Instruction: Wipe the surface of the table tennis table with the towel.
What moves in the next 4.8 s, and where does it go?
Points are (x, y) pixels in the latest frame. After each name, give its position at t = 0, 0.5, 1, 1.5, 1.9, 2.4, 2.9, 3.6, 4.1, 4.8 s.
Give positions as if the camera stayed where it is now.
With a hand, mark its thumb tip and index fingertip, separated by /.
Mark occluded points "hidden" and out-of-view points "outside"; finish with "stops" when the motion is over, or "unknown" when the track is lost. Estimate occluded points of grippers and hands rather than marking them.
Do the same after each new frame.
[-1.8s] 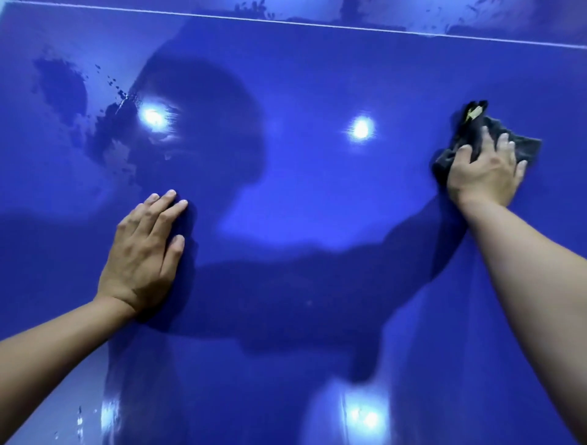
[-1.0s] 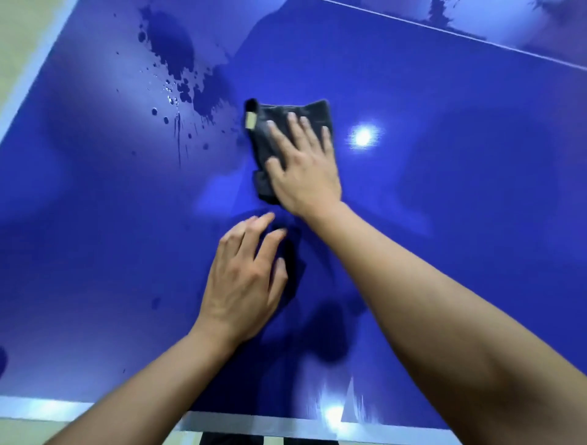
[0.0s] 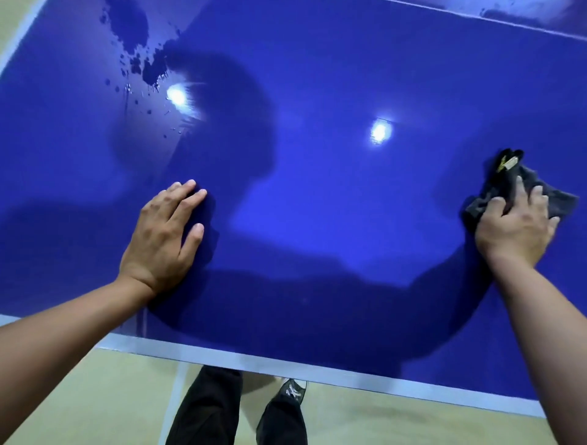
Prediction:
dark gray towel: (515, 195) (329, 173) (189, 179) (453, 267) (448, 290) (149, 305) (122, 243) (214, 20) outside (134, 74)
left hand: (198, 224)/(200, 193) (191, 223)/(196, 196) (146, 321)/(151, 281) (150, 316)/(150, 277) (151, 315)/(152, 277) (59, 331)/(81, 288) (4, 265)/(36, 234) (82, 66)/(92, 49) (82, 66)/(92, 46) (77, 69)/(83, 49)
right hand: (501, 203)/(522, 185) (308, 180)/(326, 151) (176, 194)/(182, 161) (436, 275)/(452, 243) (428, 292)/(456, 269) (122, 316)/(141, 274) (96, 248)/(117, 210) (194, 19)/outside outside (118, 79)/(124, 52)

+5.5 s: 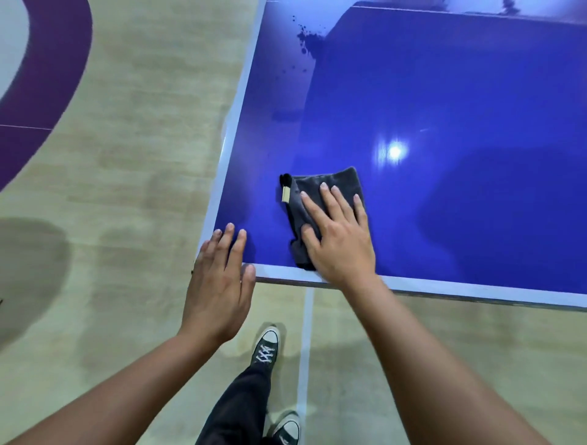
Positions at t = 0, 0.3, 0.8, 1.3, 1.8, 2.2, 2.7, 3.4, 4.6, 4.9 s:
dark gray towel: (325, 217) (306, 243) (304, 127) (331, 48) (288, 11) (277, 23) (257, 96) (233, 230) (367, 38) (347, 20)
left hand: (247, 264)/(240, 236) (247, 258)/(240, 239) (258, 163)/(252, 142) (266, 81)/(261, 71) (265, 80)/(261, 66) (258, 81)/(259, 68) (213, 179)/(218, 160) (176, 271)/(185, 239) (272, 76)/(268, 65) (270, 77)/(266, 62)
right hand: (307, 225)/(307, 194) (287, 250)/(285, 217) (291, 130)/(292, 107) (317, 48)/(322, 34) (277, 13)/outside (267, 26)/(263, 14) (246, 101)/(244, 82) (211, 236)/(215, 205) (356, 38)/(365, 25) (334, 19)/(343, 7)

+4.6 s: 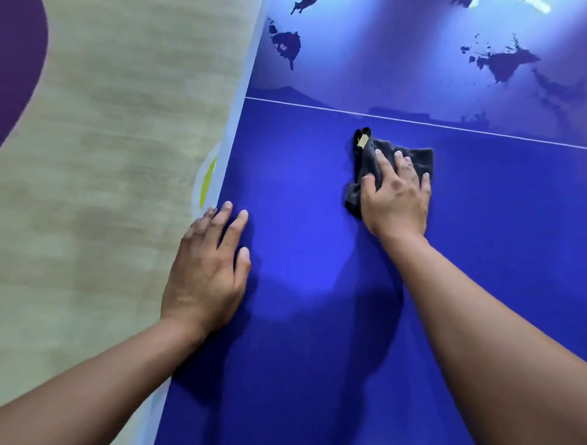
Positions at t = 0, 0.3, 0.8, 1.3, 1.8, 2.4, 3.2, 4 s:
dark gray towel: (390, 176) (360, 138) (292, 136) (545, 184) (282, 163) (300, 178) (507, 190) (278, 148)
left hand: (243, 248)/(239, 216) (241, 246)/(237, 211) (240, 247)/(237, 212) (243, 244)/(238, 212) (241, 247)/(237, 216) (244, 252)/(234, 216) (262, 266)/(249, 232) (254, 267)/(246, 232)
right hand: (374, 176)/(386, 153) (342, 138)/(354, 118) (275, 140)/(276, 116) (534, 188)/(543, 174) (264, 167)/(268, 138) (285, 182)/(288, 153) (484, 186)/(503, 174) (261, 149)/(265, 123)

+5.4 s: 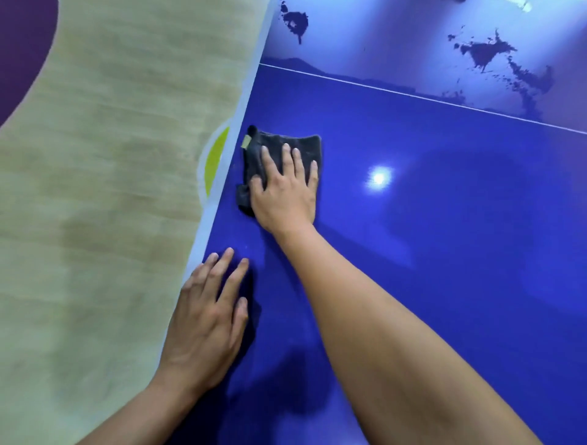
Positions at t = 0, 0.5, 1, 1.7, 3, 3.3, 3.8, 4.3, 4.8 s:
dark gray towel: (281, 172) (285, 183) (527, 240) (250, 239) (484, 342) (288, 336) (189, 366) (511, 390) outside
left hand: (239, 296)/(239, 260) (234, 303)/(238, 265) (238, 302)/(239, 265) outside/(219, 404) outside/(220, 423) outside outside outside outside
right hand: (259, 176)/(268, 147) (269, 190)/(274, 161) (512, 244)/(527, 226) (226, 252)/(237, 215) (463, 350)/(480, 313) (259, 349)/(283, 303) (171, 387)/(179, 333) (496, 403)/(501, 355) outside/(522, 415)

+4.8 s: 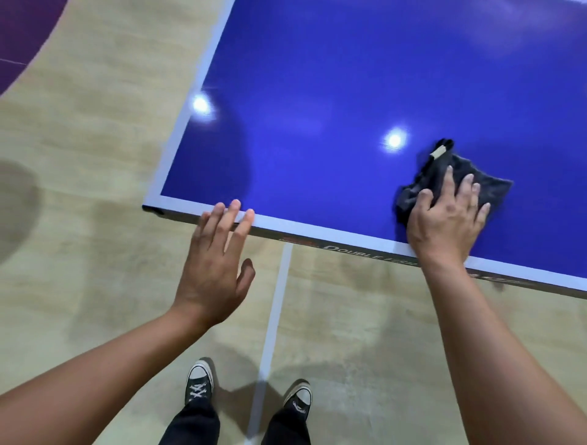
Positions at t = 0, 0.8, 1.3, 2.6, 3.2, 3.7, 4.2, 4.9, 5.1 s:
dark gray towel: (449, 189) (192, 170) (434, 216) outside outside outside outside outside outside
left hand: (243, 257)/(245, 212) (154, 258)/(158, 210) (273, 276)/(277, 232) outside outside outside outside outside outside
right hand: (431, 193)/(455, 172) (173, 183)/(182, 148) (417, 223)/(430, 194) outside outside outside outside outside outside

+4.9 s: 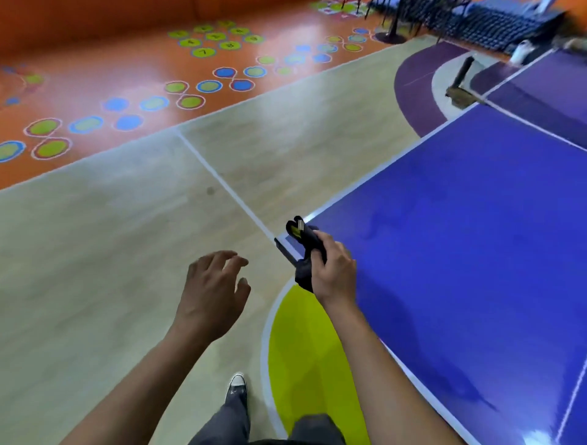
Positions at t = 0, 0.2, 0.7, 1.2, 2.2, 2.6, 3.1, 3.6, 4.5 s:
dark gray towel: (307, 253) (316, 229) (377, 212) (382, 253) (314, 241) (332, 261) (413, 352) outside (402, 342)
left hand: (242, 280)/(241, 270) (259, 227)/(263, 222) (324, 189)/(328, 192) (335, 208)/(344, 217) (336, 218)/(351, 229) (365, 238)/(375, 246) (441, 306)/(464, 325) (443, 311)/(469, 329) (443, 310)/(466, 327)
right hand: (317, 249)/(315, 233) (325, 226)/(328, 215) (386, 216)/(393, 212) (383, 258)/(394, 265) (317, 236)/(326, 250) (335, 255)/(344, 272) (418, 343)/(434, 370) outside (403, 332)/(417, 359)

